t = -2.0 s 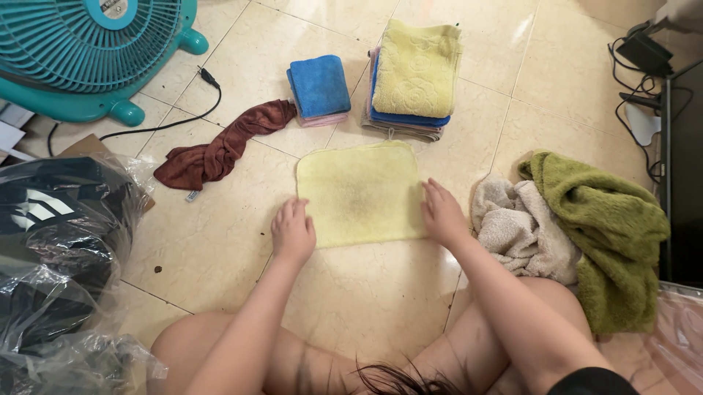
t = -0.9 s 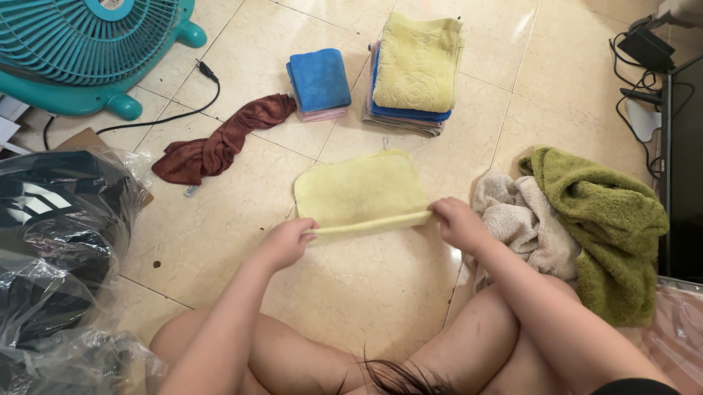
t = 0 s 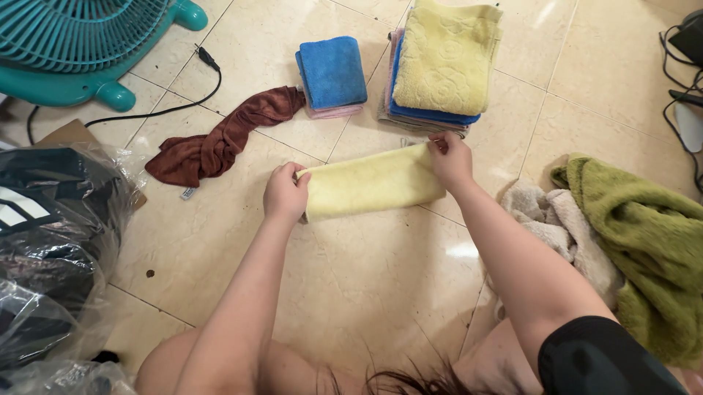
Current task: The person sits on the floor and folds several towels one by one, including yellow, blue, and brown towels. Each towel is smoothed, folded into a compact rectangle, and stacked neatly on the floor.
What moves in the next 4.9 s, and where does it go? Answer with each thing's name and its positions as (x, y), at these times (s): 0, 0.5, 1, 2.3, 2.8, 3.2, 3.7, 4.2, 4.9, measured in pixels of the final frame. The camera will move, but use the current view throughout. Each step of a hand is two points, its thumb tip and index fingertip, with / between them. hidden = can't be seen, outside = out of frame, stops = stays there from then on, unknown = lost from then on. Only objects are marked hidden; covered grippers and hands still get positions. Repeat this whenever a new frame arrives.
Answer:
left hand: (307, 175)/(302, 174) (356, 191)/(348, 166) (321, 190)/(299, 167) (300, 204)/(303, 204) (327, 218)/(314, 208) (322, 211)/(311, 212) (319, 209)/(312, 226) (343, 198)/(332, 175) (344, 202)/(329, 178)
right hand: (430, 143)/(433, 139) (359, 191)/(355, 167) (397, 176)/(407, 148) (329, 182)/(343, 152) (329, 182)/(341, 152) (328, 183)/(342, 154) (329, 181)/(343, 153) (360, 191)/(366, 164) (411, 176)/(437, 160)

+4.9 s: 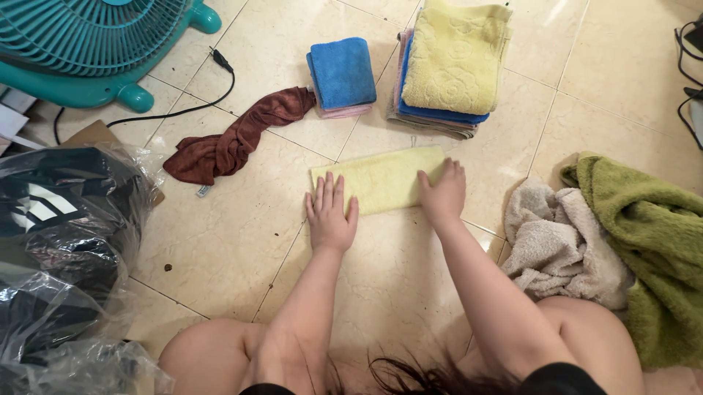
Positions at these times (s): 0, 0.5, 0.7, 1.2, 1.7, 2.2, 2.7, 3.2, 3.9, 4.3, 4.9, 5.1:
small pale yellow cloth: (380, 181) (380, 181) (382, 182) (387, 184) (397, 183) (391, 180) (372, 180) (369, 182) stops
left hand: (354, 199)/(339, 175) (352, 198)/(335, 176) (352, 198)/(335, 175) (352, 198)/(335, 176) (350, 197)/(335, 174) (351, 197)/(335, 173) (348, 197)/(334, 172) (336, 197)/(334, 177) (349, 199)/(343, 178) stops
right hand: (421, 172)/(448, 156) (429, 179)/(436, 182) (432, 181)/(438, 181) (443, 184)/(447, 185) (464, 174)/(470, 172) (425, 170)/(433, 162) (353, 200)/(355, 186) (339, 211)/(340, 196) (368, 187)/(377, 160) (349, 192)/(356, 162) (388, 183)/(401, 159) (389, 184)/(402, 157)

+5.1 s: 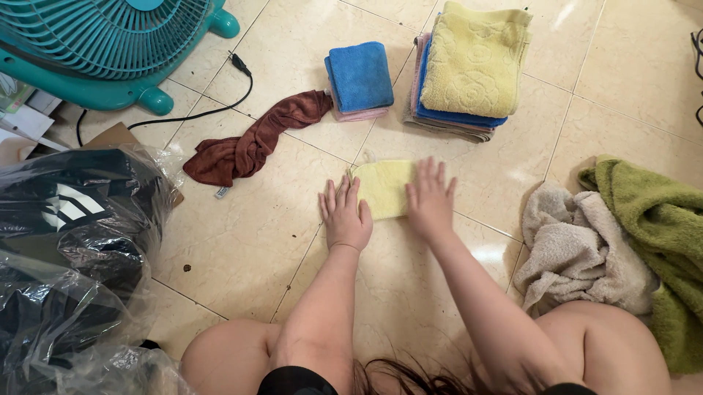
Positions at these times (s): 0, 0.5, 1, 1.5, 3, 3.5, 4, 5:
small pale yellow cloth: (384, 189) (384, 189) (385, 187) (382, 184) (361, 62) (362, 64) (360, 69) (360, 69)
left hand: (363, 201)/(355, 177) (363, 201)/(355, 176) (364, 200)/(352, 176) (361, 199)/(349, 175) (365, 194)/(346, 174) (368, 194)/(346, 174) (364, 196)/(345, 175) (259, 157)/(227, 156)
right hand: (405, 186)/(418, 160) (434, 204)/(448, 183) (405, 206)/(416, 200) (401, 189)/(394, 186) (379, 38)/(372, 44) (344, 62)/(353, 38) (367, 142)/(369, 122) (391, 205)/(399, 182)

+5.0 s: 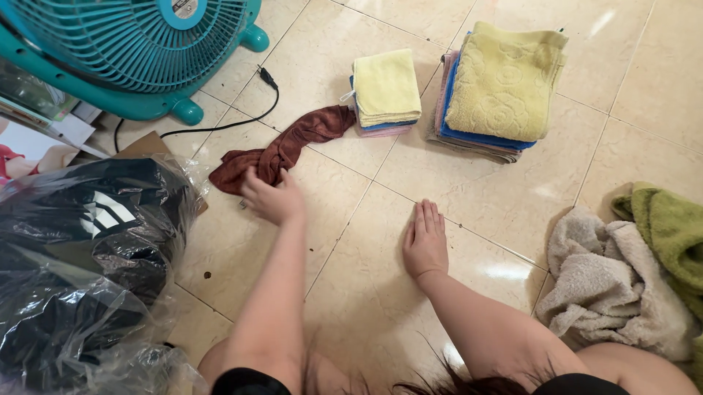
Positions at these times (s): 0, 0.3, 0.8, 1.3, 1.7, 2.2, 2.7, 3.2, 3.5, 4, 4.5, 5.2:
reddish-brown towel: (280, 151) (282, 153) (324, 181) (380, 212) (409, 218) (433, 222) (437, 195) (444, 151) (426, 188) (422, 226) stops
left hand: (282, 172)/(252, 170) (273, 173)/(261, 168) (306, 150)/(288, 144) (365, 184)/(362, 169) (402, 207)/(412, 160) (388, 201)/(389, 194) (339, 189)/(348, 180) (296, 165)/(298, 159) (301, 225)/(302, 221) (312, 282)/(303, 268) (383, 240)/(367, 208) (321, 176)/(304, 178)
right hand: (412, 225)/(421, 202) (412, 224)/(421, 202) (413, 225)/(421, 203) (417, 207)/(428, 184) (432, 206)/(428, 187) (467, 210)/(477, 216) (555, 181)/(553, 181) (600, 152)/(614, 159) (580, 224)/(583, 225) (546, 299)/(542, 285) (429, 267)/(442, 223) (474, 263)/(504, 236)

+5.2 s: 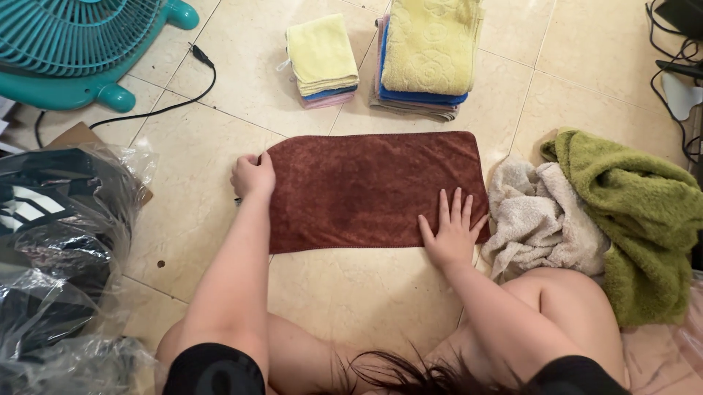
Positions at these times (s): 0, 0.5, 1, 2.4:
left hand: (266, 153)/(251, 158) (271, 146)/(265, 138) (316, 189)/(295, 165) (477, 255)/(481, 231)
right hand: (420, 219)/(445, 191) (420, 220)/(445, 191) (421, 218)/(447, 189) (475, 143)/(479, 145)

